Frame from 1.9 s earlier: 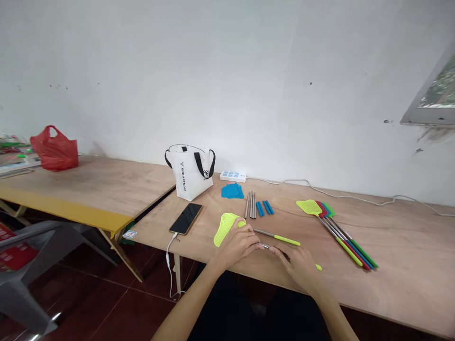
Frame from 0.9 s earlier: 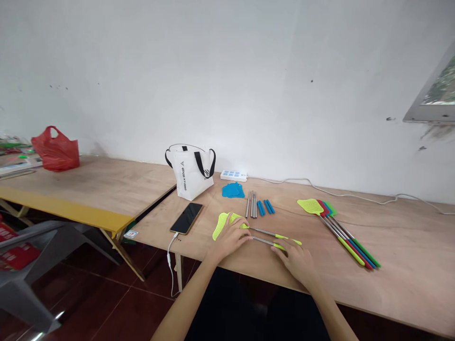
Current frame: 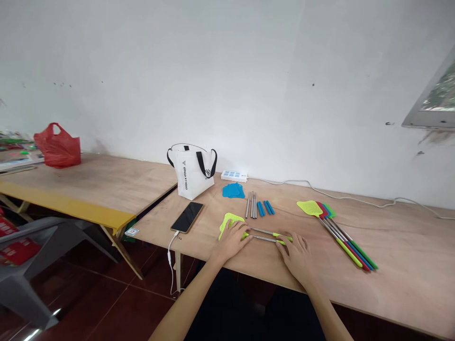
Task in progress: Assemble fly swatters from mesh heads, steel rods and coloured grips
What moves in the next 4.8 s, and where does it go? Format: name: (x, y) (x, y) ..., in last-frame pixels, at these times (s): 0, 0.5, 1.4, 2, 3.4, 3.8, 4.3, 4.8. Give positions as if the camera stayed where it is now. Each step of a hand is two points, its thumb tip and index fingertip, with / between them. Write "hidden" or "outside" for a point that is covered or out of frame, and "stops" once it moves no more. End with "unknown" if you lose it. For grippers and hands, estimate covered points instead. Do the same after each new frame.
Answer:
left hand: (252, 237)/(250, 233) (251, 235)/(249, 233) (246, 234)/(250, 233) (242, 233)/(247, 230) (256, 240)/(252, 245) (259, 246)/(254, 251) stops
right hand: (278, 244)/(276, 238) (282, 245)/(276, 238) (281, 244)/(278, 237) (284, 244)/(280, 238) (279, 245)/(274, 243) (273, 248)/(269, 245) stops

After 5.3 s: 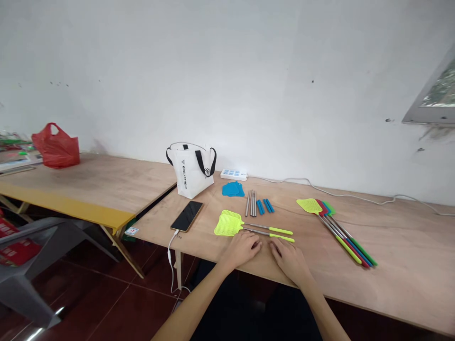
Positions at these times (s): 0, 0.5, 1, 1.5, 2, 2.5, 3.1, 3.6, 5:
yellow fly swatter: (255, 232) (255, 232) (255, 232) (255, 232) (255, 232) (255, 232) (254, 233) (313, 219) (324, 229)
yellow fly swatter: (257, 226) (257, 226) (257, 226) (257, 226) (257, 226) (257, 226) (256, 229) (316, 218) (328, 228)
right hand: (273, 245)/(269, 244) (274, 244)/(269, 244) (274, 245)/(270, 244) (273, 245)/(269, 244) (273, 245)/(269, 244) (275, 243)/(271, 241) (273, 239)/(266, 237) (322, 235)/(318, 229) (336, 241)/(344, 243)

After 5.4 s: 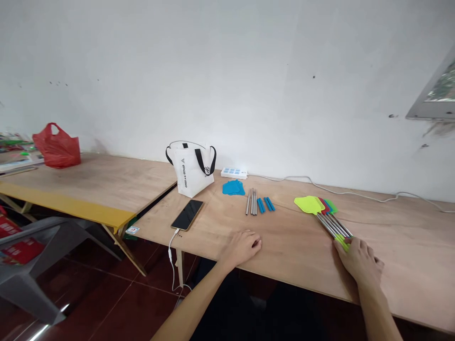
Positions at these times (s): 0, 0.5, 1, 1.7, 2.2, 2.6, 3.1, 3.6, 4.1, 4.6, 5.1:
steel rod: (248, 202) (248, 202) (248, 202) (248, 202) (248, 202) (248, 202) (251, 198) (250, 200) (248, 206) (251, 228) (248, 234)
steel rod: (252, 202) (252, 202) (252, 202) (252, 202) (252, 202) (252, 202) (253, 198) (252, 200) (251, 206) (255, 232) (249, 237)
blue grip: (259, 206) (259, 206) (259, 206) (259, 206) (259, 206) (259, 206) (261, 205) (259, 208) (261, 212) (272, 227) (271, 227)
blue grip: (262, 205) (262, 205) (262, 205) (262, 205) (262, 205) (262, 205) (264, 205) (262, 208) (266, 211) (276, 226) (277, 226)
left hand: (259, 242)/(254, 248) (259, 242)/(254, 248) (259, 242)/(254, 248) (259, 242)/(255, 248) (259, 239)/(256, 234) (259, 223)/(259, 207) (262, 212)/(260, 203) (262, 220)/(257, 207) (262, 226)/(255, 210) (251, 241)/(264, 235) (264, 239)/(260, 233)
right hand: (338, 240)/(345, 243) (338, 242)/(338, 242) (336, 239)/(342, 246) (336, 239)/(341, 244) (326, 235)/(325, 230) (280, 244)/(279, 231) (265, 221)/(264, 208) (263, 221)/(259, 213) (263, 229)/(259, 220) (269, 248)/(266, 234) (276, 244)/(270, 233)

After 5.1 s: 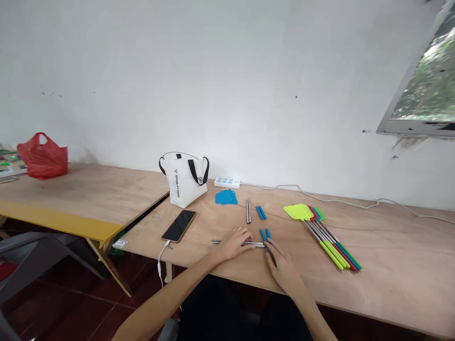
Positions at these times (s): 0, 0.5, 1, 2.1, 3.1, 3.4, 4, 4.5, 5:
blue grip: (269, 235) (269, 235) (269, 235) (269, 235) (269, 235) (269, 235) (281, 236) stops
blue mesh heads: (225, 198) (225, 198) (225, 198) (211, 224) stops
left hand: (257, 248)/(252, 243) (247, 224)/(247, 219) (235, 210)/(235, 203) (217, 230)/(222, 225) (250, 249)/(246, 247) (251, 251)/(246, 248) (247, 241)/(244, 243) stops
right hand: (268, 253)/(262, 242) (266, 255)/(263, 240) (266, 255)/(261, 241) (262, 257)/(259, 250) (270, 250)/(264, 241) (270, 249)/(265, 243) (279, 242)/(277, 240) (274, 245)/(271, 243) (278, 244)/(274, 241)

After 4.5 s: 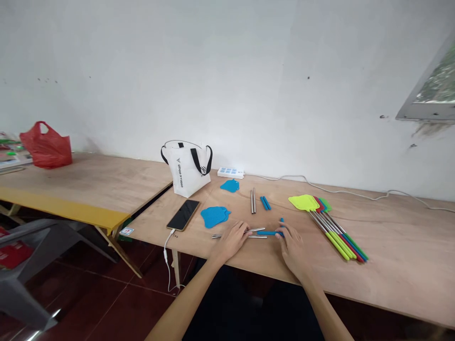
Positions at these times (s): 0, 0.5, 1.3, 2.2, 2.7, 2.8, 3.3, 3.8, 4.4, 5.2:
blue grip: (267, 233) (270, 230) (272, 230) (274, 232) (275, 233) (273, 236) (262, 241) (266, 244) (265, 239) (264, 238)
blue grip: (283, 224) (285, 225) (285, 225) (285, 225) (285, 225) (285, 225) (285, 225) (285, 225) (279, 226) (275, 232)
left hand: (251, 233)/(249, 235) (251, 233)/(248, 235) (249, 232)/(247, 235) (249, 233)/(248, 234) (253, 237)/(253, 237) (254, 239)/(254, 238) (256, 243)/(256, 240) (256, 244)/(255, 240) (255, 239)/(256, 238) (253, 234)/(245, 237)
right hand: (278, 236)/(275, 234) (282, 235)/(278, 232) (284, 234)/(281, 231) (287, 235)/(284, 237) (287, 233)/(283, 234) (284, 233)/(281, 235) (273, 240)/(272, 243) (278, 237)/(279, 234) (286, 236)/(278, 228) (286, 233)/(278, 232)

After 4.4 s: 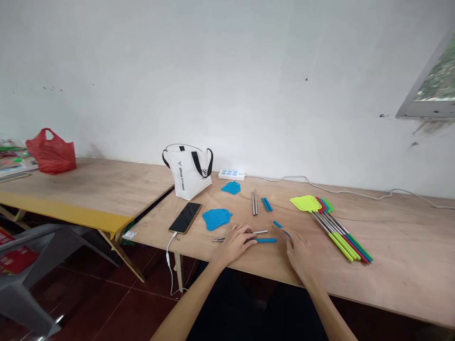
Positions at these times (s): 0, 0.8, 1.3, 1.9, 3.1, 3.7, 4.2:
blue grip: (280, 227) (277, 233) (279, 233) (278, 233) (269, 237) (271, 235) (264, 231)
left hand: (257, 241)/(258, 240) (255, 236)/(247, 239) (253, 234)/(247, 238) (252, 234)/(248, 236) (255, 237)/(249, 238) (251, 237)/(255, 234) (246, 232)/(251, 235)
right hand: (288, 238)/(280, 230) (288, 234)/(280, 234) (289, 233)/(283, 233) (291, 232)/(284, 232) (278, 237)/(273, 235) (280, 235)/(285, 235) (276, 240)/(271, 228)

